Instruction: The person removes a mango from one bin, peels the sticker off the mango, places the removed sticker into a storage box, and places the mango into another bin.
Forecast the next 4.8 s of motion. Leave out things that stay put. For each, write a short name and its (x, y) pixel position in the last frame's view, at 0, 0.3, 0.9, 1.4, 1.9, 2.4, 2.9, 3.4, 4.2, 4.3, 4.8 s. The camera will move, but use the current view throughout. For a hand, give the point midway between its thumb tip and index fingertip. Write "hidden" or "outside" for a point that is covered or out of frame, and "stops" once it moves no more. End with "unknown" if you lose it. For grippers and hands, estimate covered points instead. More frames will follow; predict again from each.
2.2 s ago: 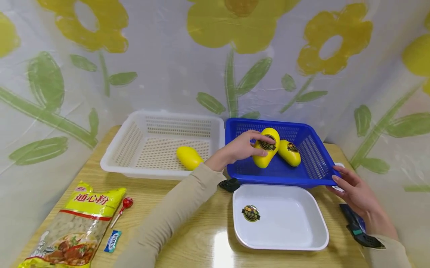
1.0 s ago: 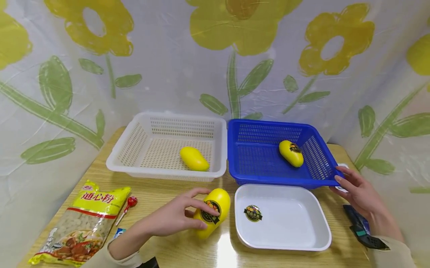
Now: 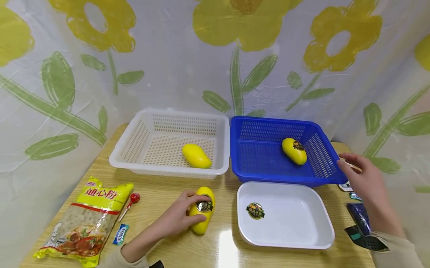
round black and gold sticker: (204, 204) (203, 203) (200, 203) (200, 202) (201, 203) (202, 199) (255, 181) (275, 194) (275, 211) stops
right hand: (329, 158) (268, 167) (204, 197) (202, 198) (203, 197) (200, 192) (250, 180) (269, 190) (268, 206) stops

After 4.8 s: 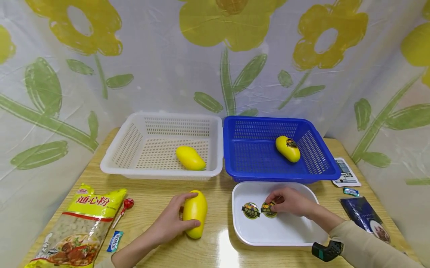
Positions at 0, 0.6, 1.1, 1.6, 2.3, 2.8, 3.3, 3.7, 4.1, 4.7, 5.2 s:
yellow mango: (195, 214) (195, 214) (195, 214) (197, 209) (193, 209) (190, 207) (193, 207) (194, 207) (193, 206) (213, 208) (231, 176)
left hand: (195, 206) (196, 206) (196, 206) (195, 200) (156, 175) (106, 152) (109, 159) stops
right hand: (262, 205) (262, 208) (262, 209) (232, 194) (195, 202) (185, 203) (185, 203) (185, 201) (182, 205) (204, 204) (223, 167)

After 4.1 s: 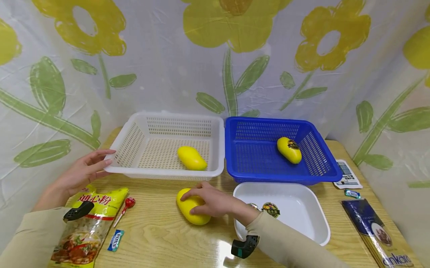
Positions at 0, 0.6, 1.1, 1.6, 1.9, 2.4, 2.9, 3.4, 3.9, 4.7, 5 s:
yellow mango: (194, 206) (214, 208) (231, 176) (208, 144) (202, 142) (194, 150) (189, 156) (186, 155) (190, 156) stops
right hand: (183, 205) (205, 204) (224, 167) (199, 138) (190, 139) (184, 143) (180, 150) (178, 149) (203, 134) (330, 171) (329, 171)

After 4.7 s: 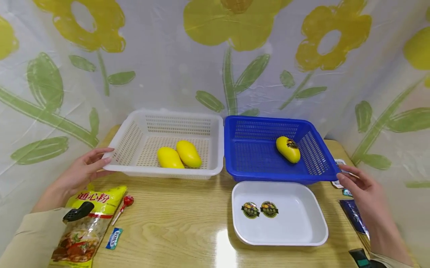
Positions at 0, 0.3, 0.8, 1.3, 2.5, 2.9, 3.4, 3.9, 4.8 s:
left hand: (111, 155) (111, 155) (111, 156) (110, 153) (203, 136) (224, 140) (246, 139) (267, 141) (279, 140)

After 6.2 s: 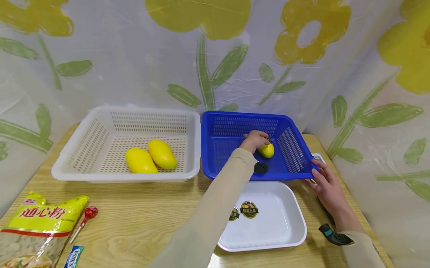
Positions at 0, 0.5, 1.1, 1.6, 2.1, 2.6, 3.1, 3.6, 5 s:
yellow mango: (265, 147) (252, 146) (257, 136) (258, 135) (242, 165) (208, 200) (179, 214) (175, 213) (173, 213)
round black and gold sticker: (265, 140) (258, 140) (262, 132) (263, 133) (246, 163) (210, 199) (184, 215) (179, 207) (177, 208)
left hand: (262, 140) (252, 140) (257, 134) (256, 134) (239, 163) (202, 199) (179, 216) (175, 207) (174, 207)
right hand: (304, 164) (303, 164) (302, 164) (301, 163) (300, 162) (301, 162) (301, 163) (301, 163) (191, 194)

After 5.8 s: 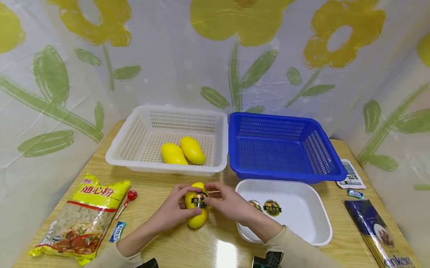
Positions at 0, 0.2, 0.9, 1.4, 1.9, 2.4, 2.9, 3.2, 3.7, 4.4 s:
round black and gold sticker: (200, 200) (199, 200) (199, 200) (200, 199) (200, 199) (200, 199) (202, 199) (221, 186) (272, 192) (288, 197)
right hand: (199, 191) (199, 191) (198, 194) (200, 195) (198, 195) (196, 194) (199, 195) (217, 182) (264, 187) (280, 191)

